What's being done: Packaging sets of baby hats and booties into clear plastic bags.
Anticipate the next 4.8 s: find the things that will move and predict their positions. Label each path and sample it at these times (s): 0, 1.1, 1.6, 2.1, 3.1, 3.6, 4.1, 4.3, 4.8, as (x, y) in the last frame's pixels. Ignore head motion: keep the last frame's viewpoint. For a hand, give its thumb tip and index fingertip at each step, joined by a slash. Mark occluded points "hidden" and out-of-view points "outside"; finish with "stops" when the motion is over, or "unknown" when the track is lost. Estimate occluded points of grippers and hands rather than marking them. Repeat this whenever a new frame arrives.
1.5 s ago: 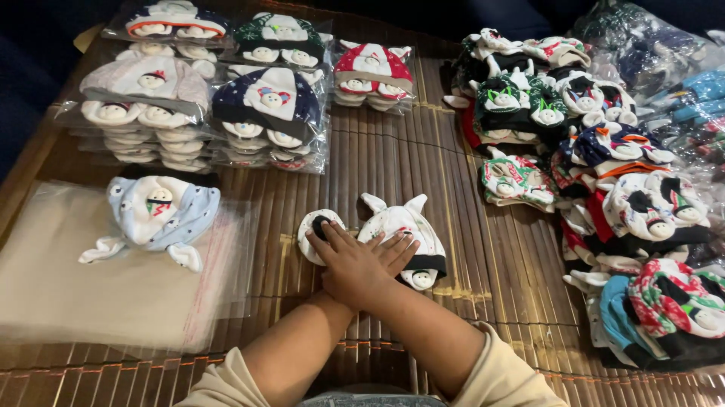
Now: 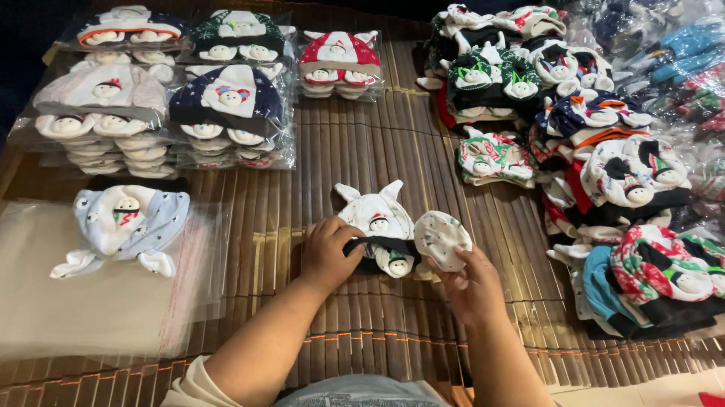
white baby bootie with snowman face: (442, 241) (355, 271) (355, 273) (355, 275) (354, 266) (351, 266) (351, 268) (359, 269) (347, 272)
left hand: (363, 246)/(361, 239) (346, 259)/(347, 244) (345, 255)/(347, 250) (339, 262)/(335, 241) (333, 253)/(335, 232) (335, 253)/(341, 234) (341, 257)/(348, 243) (352, 266)/(359, 252) (400, 264)/(395, 270)
right hand: (457, 249)/(455, 235) (363, 285)/(357, 260) (350, 280)/(348, 262) (403, 271)/(398, 251) (408, 262)/(411, 245) stops

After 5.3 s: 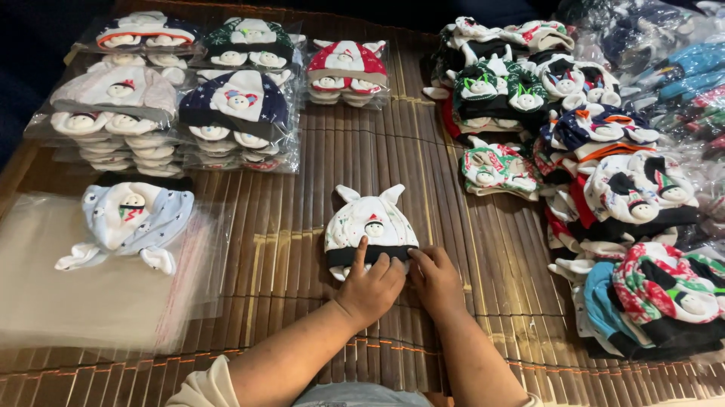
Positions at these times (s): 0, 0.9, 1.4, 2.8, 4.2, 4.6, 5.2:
white baby bootie with snowman face: (339, 272) (339, 272) (359, 266) (345, 271) stops
left hand: (401, 268)/(400, 267) (370, 244)/(366, 216) (376, 261)/(363, 213) (333, 227)/(324, 232) (201, 281)/(193, 253) (192, 277)/(194, 249) (194, 276)/(199, 249)
right hand: (413, 264)/(409, 252) (420, 250)/(416, 239) (380, 249)/(384, 217) (412, 237)/(420, 239) (410, 262)/(408, 240) (335, 321)/(330, 284) (201, 254)/(195, 246)

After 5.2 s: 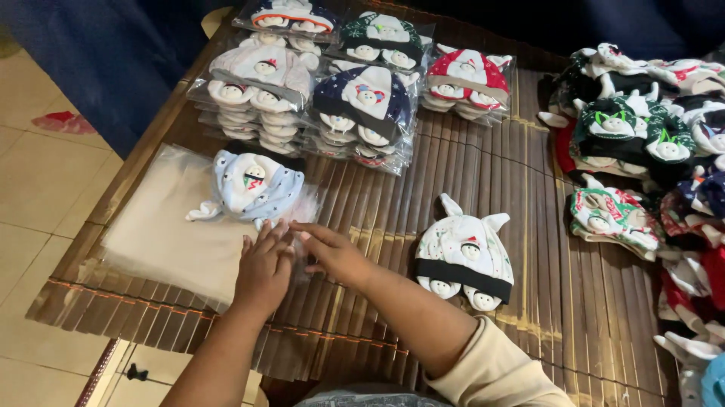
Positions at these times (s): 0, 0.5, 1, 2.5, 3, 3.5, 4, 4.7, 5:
white baby hat with ears and black brim: (466, 252) (466, 252) (466, 252) (499, 266) (499, 266) (496, 251) (499, 257) (502, 254) (537, 256)
white baby bootie with snowman face: (439, 287) (439, 287) (439, 287) (498, 313) (498, 314) hidden hidden hidden hidden
white baby bootie with snowman face: (483, 300) (483, 300) (483, 300) (539, 306) (533, 308) hidden hidden hidden hidden
clear plastic bag: (221, 237) (278, 240) (345, 252) (372, 266) (387, 260) (389, 256) (389, 253) (397, 244) (437, 230)
left hand: (288, 252)/(296, 228) (290, 247)/(282, 221) (306, 249)/(286, 221) (403, 280)/(395, 248) (451, 294)/(481, 274) (476, 289)/(481, 280) (471, 286)/(472, 280) (444, 307)/(439, 280) (455, 298)/(458, 273)
right hand: (303, 234)/(295, 225) (346, 244)/(345, 239) (421, 268)/(417, 256) (544, 283)/(552, 263) (516, 284)/(546, 265) (514, 274)/(518, 255) (476, 306)/(485, 271) (509, 302)/(513, 273) (540, 296)/(559, 274)

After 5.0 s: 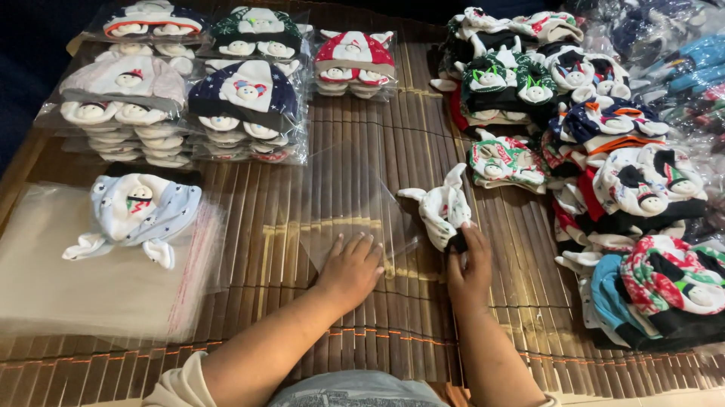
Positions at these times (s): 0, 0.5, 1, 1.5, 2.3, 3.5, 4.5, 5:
white baby hat with ears and black brim: (445, 215) (448, 216) (448, 215) (463, 236) (416, 272) (393, 240) (392, 233) (384, 223)
clear plastic bag: (348, 211) (353, 199) (353, 197) (355, 192) (355, 188) (360, 194) (373, 218) (370, 211)
left hand: (381, 272)/(379, 248) (377, 261)/(377, 236) (363, 258)/(370, 242) (373, 258)/(377, 235) (362, 241)/(369, 223) (390, 266)/(400, 239) (416, 289)/(423, 255) (419, 288)/(425, 259)
right hand: (452, 250)/(461, 226) (456, 249)/(467, 225) (458, 248)/(468, 225) (491, 276)/(497, 242) (456, 294)/(446, 262) (411, 284)/(433, 257) (415, 294)/(427, 263) (414, 274)/(416, 252)

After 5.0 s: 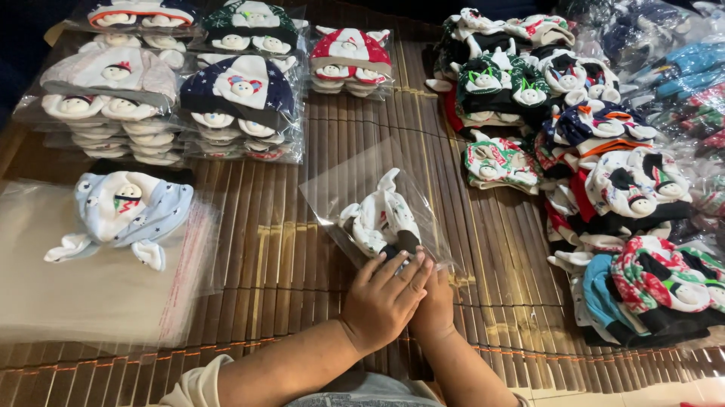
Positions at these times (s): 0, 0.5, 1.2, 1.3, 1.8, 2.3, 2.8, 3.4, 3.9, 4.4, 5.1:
white baby hat with ears and black brim: (382, 223) (378, 220) (380, 220) (379, 219) (364, 198) (353, 192) (350, 189) (350, 207) (353, 205) (368, 196) (372, 204)
white baby bootie with snowman face: hidden hidden hidden hidden hidden hidden (350, 235) (367, 244) (367, 242) (350, 231) (352, 239)
white baby bootie with snowman face: hidden hidden hidden hidden hidden hidden hidden (388, 216) (390, 216) (391, 231) (393, 241)
clear plastic bag: (374, 211) (370, 213) (380, 219) (379, 219) (370, 213) (365, 208) (365, 209) (369, 226) (370, 222) (369, 222) (371, 232)
left hand: (423, 288)/(429, 259) (414, 285)/(421, 258) (405, 288)/(409, 252) (406, 288)/(412, 252) (404, 281)/(408, 245) (405, 280)/(410, 245) (407, 283)/(402, 240) (329, 245)/(301, 215) (328, 244)/(295, 211) (325, 215)/(303, 197) (318, 229)/(308, 203)
right hand: (413, 274)/(415, 252) (401, 269)/(410, 239) (393, 285)/(389, 244) (392, 277)/(386, 242) (362, 251)/(358, 218) (353, 245)/(347, 213) (352, 242)/(350, 211) (442, 299)/(445, 299) (423, 218)/(429, 214) (424, 253)/(427, 255) (423, 242)/(427, 246)

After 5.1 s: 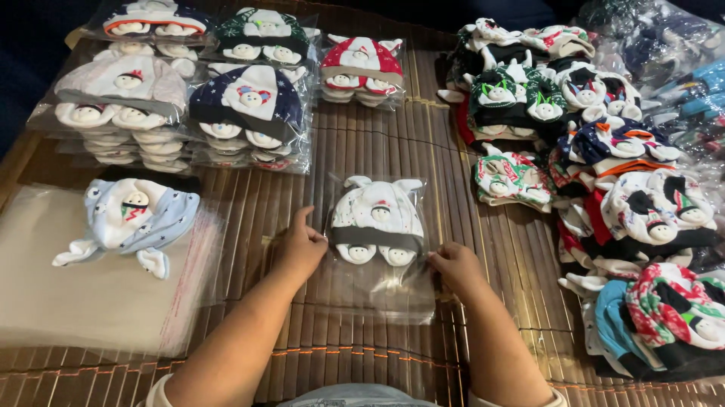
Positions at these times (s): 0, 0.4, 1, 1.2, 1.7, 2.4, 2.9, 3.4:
white baby bootie with snowman face: (399, 256) (393, 264) (386, 268) (386, 268) (388, 265) (391, 269) (391, 263) (389, 262)
left hand: (323, 242)/(314, 214) (363, 215)/(364, 186) (371, 228)/(374, 187) (371, 228)/(373, 190) (371, 226)/(372, 191) (355, 283)/(368, 227) (359, 271)/(368, 232) (371, 244)/(371, 206)
right hand: (430, 259)/(435, 262) (403, 217)/(406, 203) (378, 223)/(389, 191) (378, 222)/(388, 193) (377, 219)/(386, 193) (391, 292)/(392, 234) (394, 275)/(389, 240) (392, 243)/(398, 204)

